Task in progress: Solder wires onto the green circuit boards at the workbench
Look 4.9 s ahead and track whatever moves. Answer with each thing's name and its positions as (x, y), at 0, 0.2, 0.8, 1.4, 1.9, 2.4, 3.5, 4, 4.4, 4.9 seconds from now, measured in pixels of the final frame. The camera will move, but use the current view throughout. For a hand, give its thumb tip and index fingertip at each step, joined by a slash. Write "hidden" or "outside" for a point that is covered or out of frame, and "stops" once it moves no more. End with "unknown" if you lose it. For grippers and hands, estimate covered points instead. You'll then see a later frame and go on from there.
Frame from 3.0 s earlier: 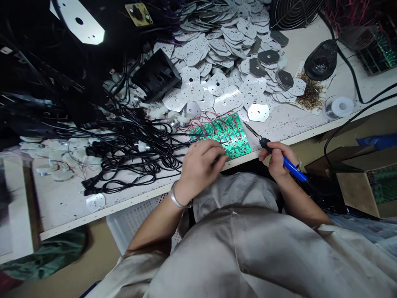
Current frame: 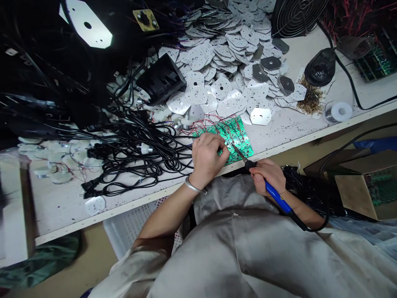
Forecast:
blue-handled soldering iron: (263, 181) (265, 180) (255, 158) (243, 151) (271, 173) (264, 176) (275, 151) (266, 153) stops
left hand: (224, 145)/(224, 150) (224, 145)/(224, 150) (225, 144)/(225, 147) (227, 149)/(227, 151) (225, 149)/(225, 153) (225, 147)/(225, 151) (225, 148)/(226, 151) (225, 148)/(226, 152) (222, 136)/(225, 135) (227, 139)/(223, 146)
right hand: (257, 175)/(249, 172) (258, 173)/(253, 170) (244, 153)/(240, 149) (233, 148)/(231, 145) (260, 169)/(257, 161) (257, 172)/(251, 167) (267, 152)/(265, 143) (259, 150)/(257, 143) stops

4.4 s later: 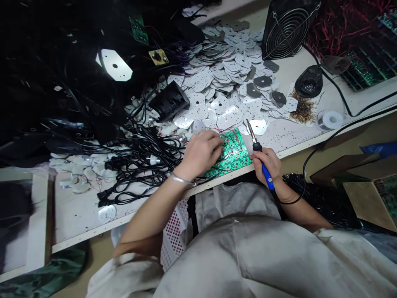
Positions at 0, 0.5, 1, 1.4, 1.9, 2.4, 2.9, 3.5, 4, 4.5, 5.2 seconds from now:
black power cord: hidden hidden hidden hidden hidden hidden hidden hidden (30, 51) (63, 96) (101, 92)
left hand: (222, 146)/(225, 145) (227, 149)/(223, 155) (233, 142)/(228, 144) (234, 142)/(231, 141) (112, 61)/(102, 55) unknown

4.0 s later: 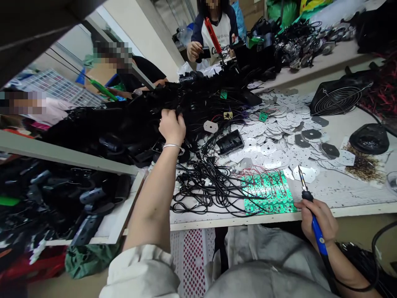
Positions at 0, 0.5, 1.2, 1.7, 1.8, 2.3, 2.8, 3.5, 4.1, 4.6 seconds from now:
blue-handled soldering iron: (311, 212) (310, 212) (310, 212) (308, 212) (309, 212) (311, 212) (314, 211) (314, 208) (290, 194) (299, 195)
black power cord: (180, 113) (182, 134) (196, 131) (174, 108) (173, 133) (174, 163) (232, 187) (248, 181) (246, 189) (248, 186)
white octagonal LED plate: (210, 127) (210, 127) (210, 127) (196, 114) (217, 132) (225, 141) stops
left hand: (184, 116)/(182, 114) (198, 130)/(194, 125) (207, 129)/(205, 124) (195, 128)/(175, 121) (194, 140)/(171, 132) (187, 167)/(174, 169) (241, 192)/(242, 183) (270, 179)/(271, 180) (271, 187)/(272, 187) (273, 187)/(272, 188)
right hand: (302, 207)/(303, 201) (302, 207)/(302, 202) (300, 207)/(299, 202) (301, 206)/(299, 201) (301, 206)/(300, 201) (304, 206)/(301, 202) (305, 205)/(302, 199) (301, 202)/(298, 195) (278, 187)/(275, 184) (287, 192)/(283, 186)

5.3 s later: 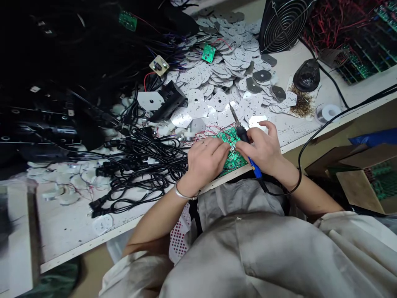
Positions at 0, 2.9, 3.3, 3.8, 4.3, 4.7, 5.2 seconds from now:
blue-handled soldering iron: (248, 151) (260, 165) (258, 164) (256, 165) (254, 165) (267, 163) (273, 150)
left hand: (226, 148)/(226, 146) (221, 144)/(222, 148) stops
right hand: (240, 143)/(239, 142) (252, 159)/(249, 154) (249, 156)/(247, 154) unknown

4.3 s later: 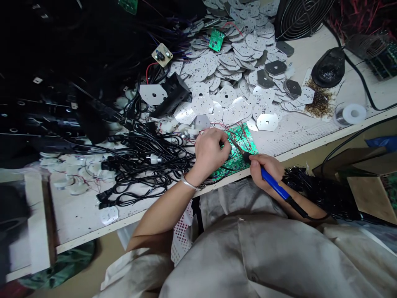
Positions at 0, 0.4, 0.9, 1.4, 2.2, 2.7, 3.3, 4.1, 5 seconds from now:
blue-handled soldering iron: (260, 169) (275, 169) (283, 155) (282, 155) (281, 156) (281, 155) (278, 152) (273, 146) (278, 147)
left hand: (225, 142)/(226, 145) (224, 141)/(227, 145) (224, 142)/(227, 145) (224, 142)/(227, 145) (225, 142)/(226, 145) (225, 142)/(226, 145) (241, 143)/(244, 139) (241, 138)/(236, 139) (249, 131)/(242, 124)
right hand: (251, 160)/(249, 157) (266, 161)/(264, 155) (278, 154)/(278, 144) (276, 153)/(275, 145) (275, 154)/(275, 145) (275, 154)/(274, 145) (268, 148)/(268, 141) (265, 143)/(264, 134) (266, 146)/(272, 136)

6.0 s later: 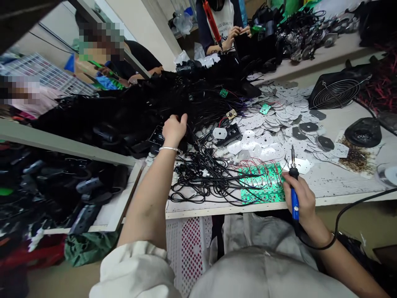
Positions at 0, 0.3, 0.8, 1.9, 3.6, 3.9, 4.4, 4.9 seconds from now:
blue-handled soldering iron: (294, 187) (301, 192) (302, 191) (299, 193) (306, 191) (305, 190) (295, 195) (289, 196)
black power cord: (179, 124) (175, 131) hidden (176, 114) hidden (243, 166) (250, 182) (247, 181)
left hand: (186, 117)/(182, 120) (178, 127)/(179, 129) unknown
right hand: (285, 185)/(285, 176) (289, 189)/(290, 181) (291, 190)/(292, 182) (289, 189)/(290, 183) (296, 187)/(295, 180) (295, 187)/(294, 181) (283, 192)/(281, 184) (277, 192)/(276, 190)

